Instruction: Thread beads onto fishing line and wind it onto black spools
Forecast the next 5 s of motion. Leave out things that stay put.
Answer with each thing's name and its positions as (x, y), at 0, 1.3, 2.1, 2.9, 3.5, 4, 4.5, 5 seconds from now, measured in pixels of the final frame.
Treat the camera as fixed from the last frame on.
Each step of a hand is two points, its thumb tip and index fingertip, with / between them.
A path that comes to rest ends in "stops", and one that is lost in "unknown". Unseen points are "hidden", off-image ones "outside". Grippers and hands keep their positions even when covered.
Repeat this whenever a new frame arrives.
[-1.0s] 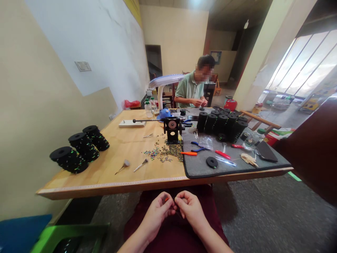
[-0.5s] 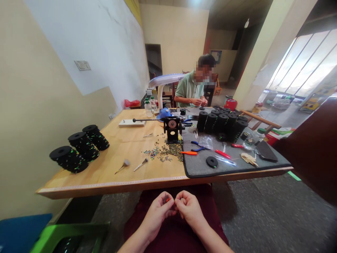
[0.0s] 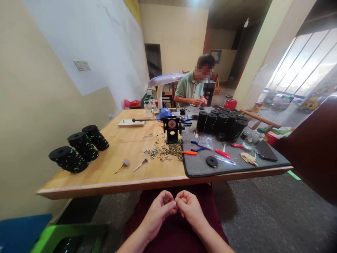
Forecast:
left hand: (176, 200)/(173, 201) (173, 198)/(172, 201) (173, 200)/(174, 204) (172, 203)/(172, 207) (171, 203)/(172, 206) (172, 198)/(173, 199) (173, 203)/(172, 200) (174, 189)/(172, 196)
right hand: (174, 198)/(177, 202) (169, 206)/(173, 211) (170, 206)/(174, 213) (175, 195)/(178, 202) (175, 196)/(178, 203) (175, 205)/(178, 207) (179, 200)/(181, 202) (179, 196)/(181, 200)

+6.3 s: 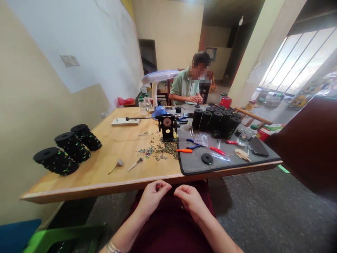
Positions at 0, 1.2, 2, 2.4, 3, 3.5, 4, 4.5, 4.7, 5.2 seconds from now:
threading needle with grey head and brownish shaft: hidden (160, 192) hidden hidden (169, 195) (166, 198) (162, 195) stops
left hand: (171, 186)/(170, 189) (173, 190)/(171, 194) (171, 188)/(169, 192) (171, 190)/(168, 193) (170, 192)/(167, 189) (171, 193)/(166, 194) (167, 188)/(164, 191) (165, 187)/(162, 190) stops
right hand: (175, 190)/(176, 195) (174, 190)/(178, 196) (171, 193)/(174, 198) (170, 194)/(174, 199) (176, 189)/(177, 195) (176, 189)/(178, 195) (176, 192)/(179, 198) (175, 194)/(178, 201) stops

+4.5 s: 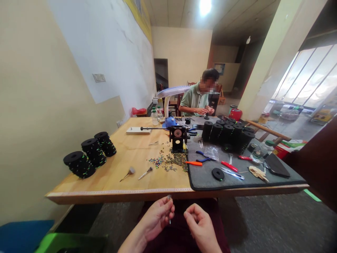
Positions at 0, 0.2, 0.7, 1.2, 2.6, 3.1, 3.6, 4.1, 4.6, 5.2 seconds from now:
left hand: (174, 201)/(171, 205) (175, 201)/(172, 204) (174, 200)/(170, 202) (174, 200)/(171, 203) (176, 201)/(173, 204) (175, 200)/(172, 203) (175, 200)/(172, 203) (177, 202)/(174, 204) (179, 208)/(176, 212) (182, 210)/(178, 214)
right hand: (184, 211)/(187, 220) (184, 212)/(188, 220) (183, 213)/(188, 220) (183, 213)/(187, 221) (182, 216)/(185, 224) (181, 217)/(184, 225) (182, 218)/(184, 225) (181, 217)/(182, 224) (182, 208)/(181, 211) (183, 207)/(185, 213)

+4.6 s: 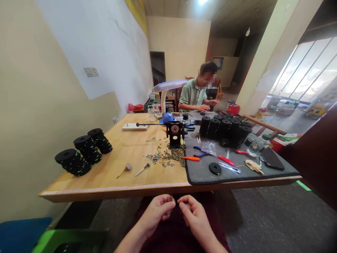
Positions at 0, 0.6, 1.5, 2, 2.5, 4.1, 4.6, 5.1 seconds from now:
threading needle with grey head and brownish shaft: (173, 202) hidden hidden hidden hidden (142, 164) (140, 161) (138, 157)
left hand: (177, 202)/(173, 206) (179, 205)/(175, 208) (181, 209)/(182, 215) (193, 166)/(192, 170) (202, 160)/(201, 158) (143, 167)/(146, 163) (142, 151)/(139, 150) (143, 167)/(147, 162)
right hand: (180, 203)/(179, 205) (180, 201)/(183, 206) (184, 208)/(188, 213) (215, 201)/(209, 205) (220, 204)/(212, 207) (181, 199)/(184, 205) unknown

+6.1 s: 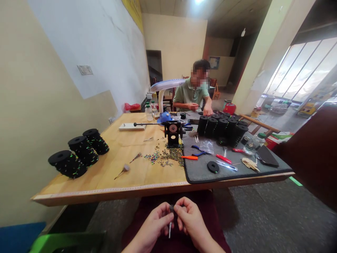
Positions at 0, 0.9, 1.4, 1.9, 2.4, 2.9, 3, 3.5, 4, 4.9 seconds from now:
threading needle with grey head and silver shaft: (171, 220) (166, 214) (166, 212) (165, 211) (168, 213) (167, 214) (167, 213) (164, 214) (165, 214) (162, 211)
left hand: (177, 213)/(173, 216) (173, 206)/(170, 210) (172, 205)/(170, 210) (173, 207)/(170, 211) (176, 210)/(171, 217) (176, 210)/(172, 215) (177, 212)/(172, 215) (176, 212)/(174, 217) (173, 212)/(170, 215) (171, 201)/(171, 202)
right hand: (174, 202)/(177, 209) (174, 203)/(178, 211) (172, 208)/(176, 216) (173, 206)/(176, 214) (176, 202)/(178, 209) (179, 199)/(180, 207) (179, 198)/(180, 207) (175, 204)/(178, 210) (178, 201)/(181, 208) (178, 216)/(180, 217)

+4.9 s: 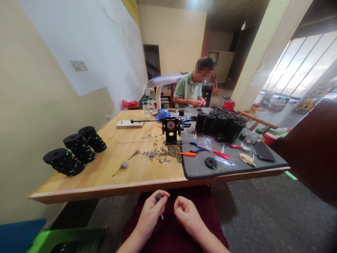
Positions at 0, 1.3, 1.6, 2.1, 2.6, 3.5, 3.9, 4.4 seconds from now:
threading needle with grey head and silver shaft: (160, 206) (163, 201) (165, 202) (171, 208) (172, 209) (170, 206) (167, 202) (167, 202)
left hand: (169, 197)/(169, 198) (175, 198)/(173, 205) (171, 199)/(170, 196) (177, 202)/(173, 206) (178, 203)/(174, 207) (175, 199)/(172, 204) stops
right hand: (176, 210)/(178, 212) (171, 202)/(174, 205) (176, 196)/(180, 203) (177, 196)/(179, 202) (175, 196)/(178, 203) (175, 196)/(178, 203) (173, 201)/(177, 209) (174, 199)/(177, 209)

